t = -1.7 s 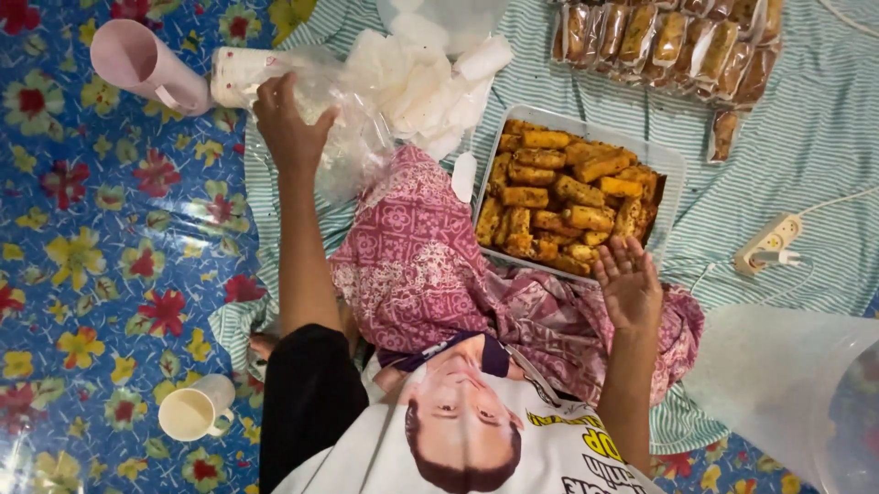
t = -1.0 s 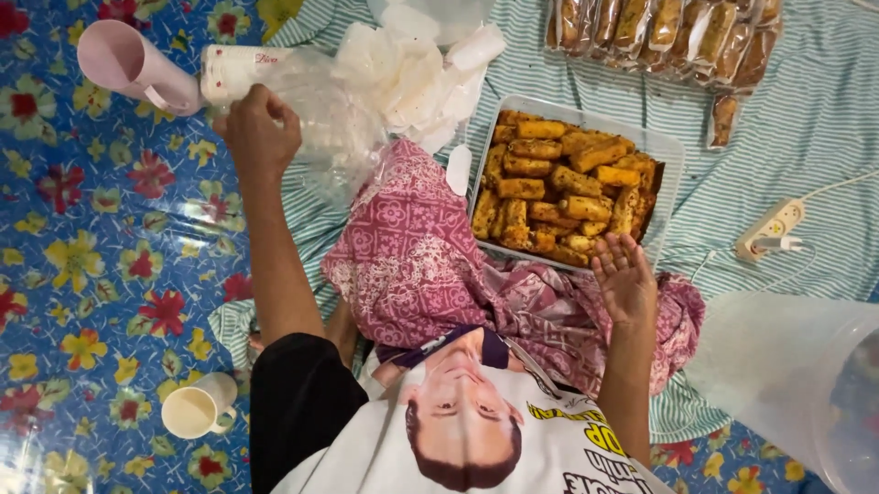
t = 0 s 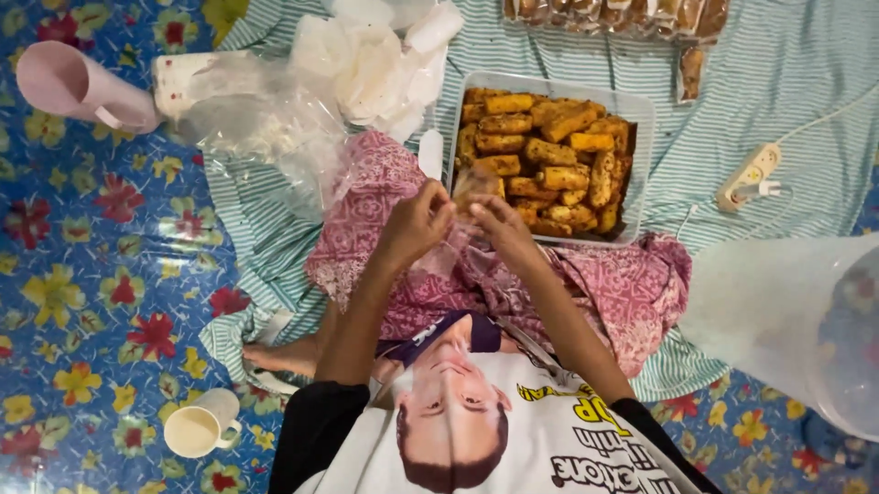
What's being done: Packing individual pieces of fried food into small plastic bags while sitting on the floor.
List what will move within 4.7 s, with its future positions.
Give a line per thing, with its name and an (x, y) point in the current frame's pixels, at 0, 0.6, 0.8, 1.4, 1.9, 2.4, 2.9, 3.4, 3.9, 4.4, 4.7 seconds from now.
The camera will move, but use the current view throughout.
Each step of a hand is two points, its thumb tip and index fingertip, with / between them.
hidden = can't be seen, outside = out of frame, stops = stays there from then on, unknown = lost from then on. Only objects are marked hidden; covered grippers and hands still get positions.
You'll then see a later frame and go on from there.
small clear plastic bag: (467, 213) (532, 204) (522, 219) (525, 247) (531, 246) (523, 244) (551, 236) (558, 251) (582, 249) (570, 248) (577, 255)
small clear plastic bag: hidden (288, 230) (325, 258) stops
left hand: (454, 210)/(444, 201) (381, 215)/(358, 196) (465, 215)/(453, 187) (536, 237)/(530, 215) (530, 232)/(538, 226) (523, 238)/(515, 234) (525, 227)/(521, 224) (544, 254)/(541, 250) (542, 263)/(556, 253) (544, 265)/(554, 249) (527, 247)/(534, 238)
right hand: (478, 209)/(474, 200) (541, 208)/(543, 207) (538, 224)/(538, 228) (549, 243)/(548, 241) (542, 254)/(552, 249) (534, 284)/(546, 246) (589, 259)/(596, 220) (602, 239)/(615, 214) (619, 245)/(605, 217) (604, 233)/(586, 216) (611, 235)/(594, 222)

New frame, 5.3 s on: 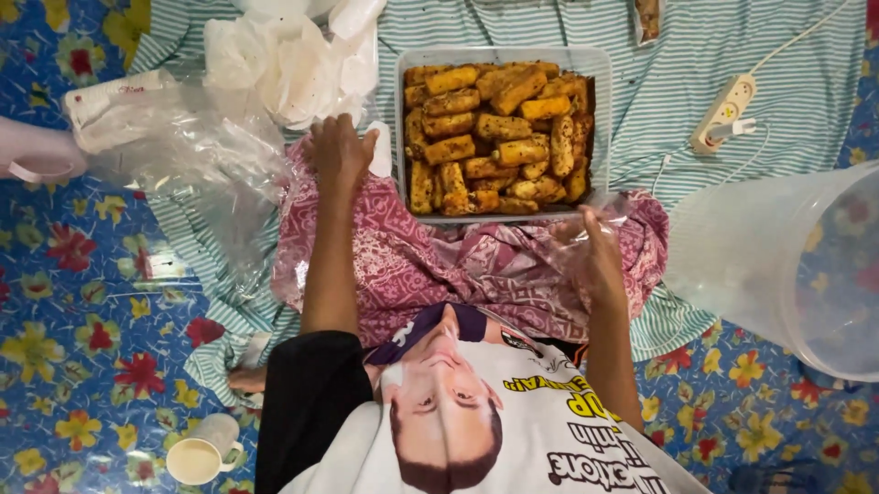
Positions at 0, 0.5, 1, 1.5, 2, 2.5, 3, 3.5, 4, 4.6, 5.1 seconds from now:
small clear plastic bag: (591, 226) (609, 234) (603, 250) stops
white oval paper liner: (379, 148) (363, 131) (523, 198) (544, 226) (540, 208) (542, 201) (543, 201) (550, 203) (554, 218) (545, 228) (539, 228)
golden fried food piece: (521, 152) (521, 152) (521, 152) (521, 152) (521, 152) (521, 152) (510, 167) (539, 199) (547, 212) (539, 226) (532, 229)
left hand: (374, 134)/(351, 124) (370, 139)/(358, 124) (514, 219)/(514, 217) (517, 202)/(513, 189) (512, 171)/(507, 144) (516, 175)/(512, 149) (506, 180)/(493, 165) (531, 217)/(520, 192) (533, 230)/(526, 205) (518, 219)/(511, 177) (527, 257)/(516, 216)
right hand: (591, 210)/(581, 205) (593, 245)/(612, 235) (558, 224)/(536, 201) (574, 214)/(551, 199) (568, 194)/(540, 191) (569, 189)/(534, 183) (572, 195)/(536, 184) (589, 201)/(549, 179) (601, 214)/(559, 187) (589, 222)/(543, 201) (578, 219)/(526, 198)

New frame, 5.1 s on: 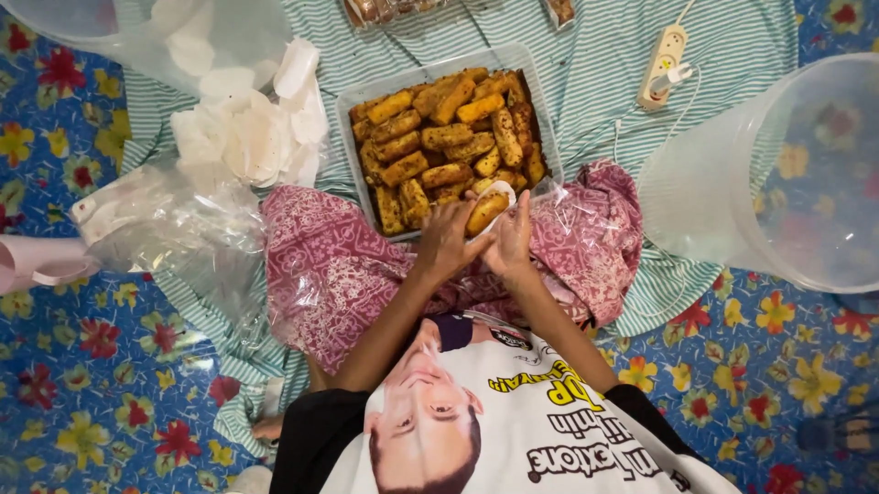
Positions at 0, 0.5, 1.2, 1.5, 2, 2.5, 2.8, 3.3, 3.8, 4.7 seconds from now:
small clear plastic bag: (577, 217) (577, 217) (577, 217) (577, 217) (577, 217) (577, 217) (564, 227) (541, 216) (530, 219) (525, 225)
white oval paper liner: (489, 209) (471, 216) (466, 213) (464, 209) (434, 183) (428, 183) stops
golden fried food piece: (486, 211) (467, 220) (462, 216) (460, 213) (433, 185) (425, 182) stops
left hand: (494, 240)/(475, 204) (462, 242)/(455, 211) (456, 244)/(452, 206) (455, 234)/(451, 207) (417, 196)/(418, 183) (404, 185)/(400, 177) (417, 179)/(413, 153) (528, 224)/(534, 176) (511, 185)/(506, 195) (506, 220)/(506, 211)
right hand: (530, 191)/(479, 184) (506, 192)/(462, 195) (489, 191)/(454, 192) (491, 192)/(466, 191) (475, 195)/(467, 182) (535, 207)/(543, 187) (531, 238)/(553, 212) (562, 227)/(564, 224) (556, 253)/(562, 226) (540, 224)/(536, 236)

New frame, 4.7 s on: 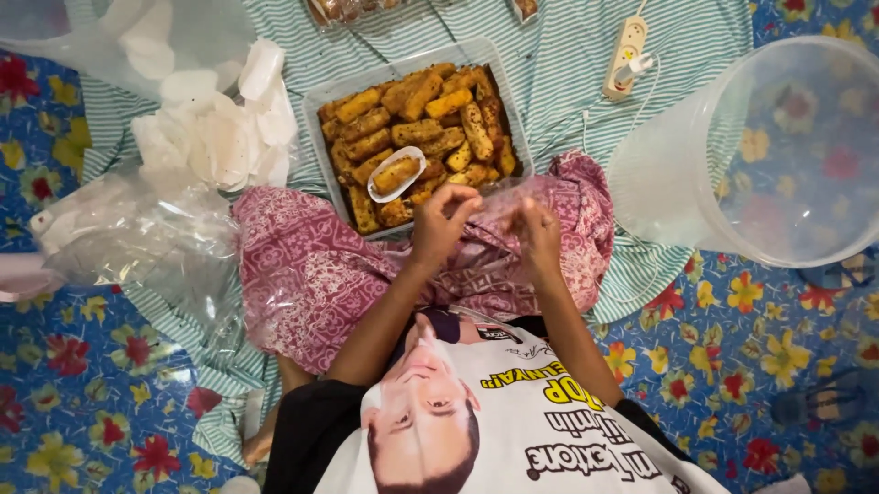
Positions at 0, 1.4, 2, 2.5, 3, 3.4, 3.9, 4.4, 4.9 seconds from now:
small clear plastic bag: (497, 209) (488, 198) (507, 192) (513, 179) (519, 181) (526, 175) (524, 170) (537, 163) (535, 169)
white oval paper liner: (397, 174) (397, 174) (403, 162) (409, 164) (410, 166) (449, 206) (474, 212) (497, 198) (495, 209)
golden fried food piece: (396, 174) (396, 174) (401, 162) (406, 169) (406, 172) (442, 213) (468, 218) (490, 203) (495, 206)
left hand: (478, 202)/(477, 193) (472, 209)/(469, 202) (416, 184)/(388, 145) (406, 182)/(391, 159) (406, 183)/(394, 164) (441, 229)/(436, 199) (467, 234)/(460, 208) (492, 213)/(478, 197) (476, 244)/(474, 214)
right hand: (511, 204)/(508, 216) (510, 181)/(489, 173) (523, 177)/(506, 168) (524, 164)/(506, 155) (532, 157)/(509, 144) (541, 155)/(517, 138) (543, 166)/(516, 146) (529, 174)/(507, 152) (527, 169)/(518, 150)

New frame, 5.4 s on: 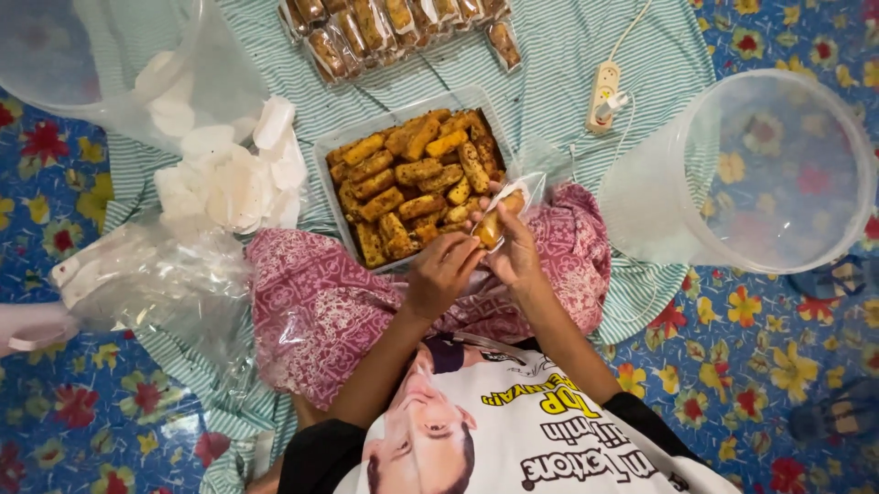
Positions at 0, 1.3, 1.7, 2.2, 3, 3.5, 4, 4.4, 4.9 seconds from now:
small clear plastic bag: (514, 199) (504, 181) (509, 179) (487, 210) (514, 209) (517, 198) (523, 199) (521, 199) (499, 242)
white oval paper liner: (504, 213) (499, 185) (504, 183) (485, 211) (512, 207) (515, 197) (522, 196) (520, 194) (501, 244)
golden fried food piece: (501, 215) (501, 185) (507, 182) (485, 213) (513, 206) (516, 195) (523, 196) (522, 194) (501, 245)
left hand: (476, 245)/(474, 241) (481, 224)/(477, 222) (498, 235)/(489, 221) (479, 207)/(477, 196) (487, 207)/(481, 199) (486, 240)/(481, 233) (493, 234)/(486, 234) (491, 245)/(477, 250) (487, 226)/(482, 202)
right hand: (503, 205)/(489, 189) (480, 220)/(475, 228) (488, 220)/(486, 222) (486, 256)/(488, 248) (554, 183)/(506, 178) (557, 188)/(513, 170) (506, 204)/(509, 188) (510, 207)/(513, 194) (498, 252)/(485, 233)

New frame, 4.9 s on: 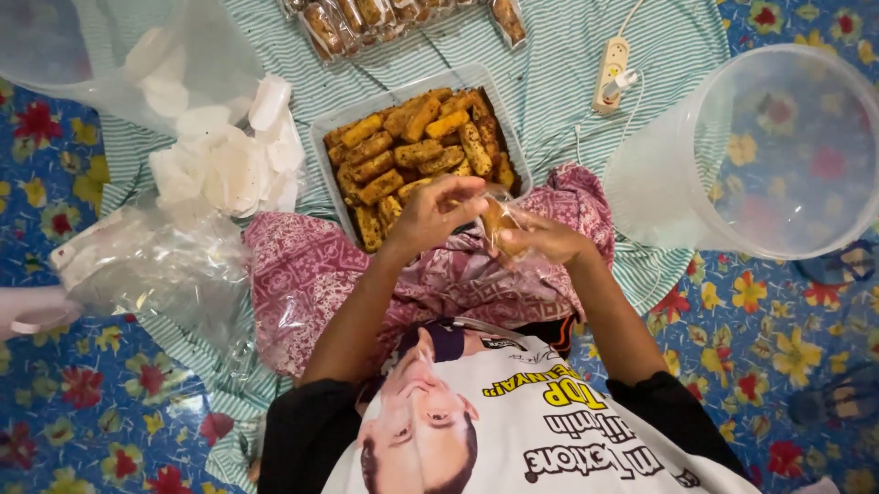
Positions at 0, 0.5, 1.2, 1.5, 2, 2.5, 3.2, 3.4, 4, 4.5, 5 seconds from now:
small clear plastic bag: (497, 222) (518, 217) (516, 199) (511, 199) (503, 199) (496, 196) (494, 195) (492, 199) (467, 206) (467, 217) (466, 218)
white oval paper liner: (499, 224) (507, 214) (511, 194) (505, 198) (496, 200) (483, 203) (484, 203) (484, 205) (469, 215) (472, 227) (471, 231)
golden fried food piece: (499, 225) (506, 217) (507, 203) (504, 205) (494, 208) (487, 211) (487, 204) (486, 207) (470, 218) (473, 230) (472, 233)
left hand: (484, 206)/(479, 181) (471, 196)/(475, 191) (473, 202)/(469, 198) (466, 199)/(460, 202) (464, 199)/(454, 208) (457, 202)/(447, 209) (451, 219)/(445, 209) (457, 232)/(449, 214) (450, 198)/(444, 192) (441, 194)/(444, 202) (448, 195)/(446, 203)
right hand: (496, 233)/(482, 214) (604, 183)/(505, 194) (512, 193)/(507, 183) (499, 197)/(506, 189) (494, 190)/(512, 178) (512, 175)/(523, 160) (456, 207)/(469, 194) (450, 206)/(465, 197) (447, 244)/(458, 223) (454, 258)/(468, 244) (449, 260)/(462, 245)

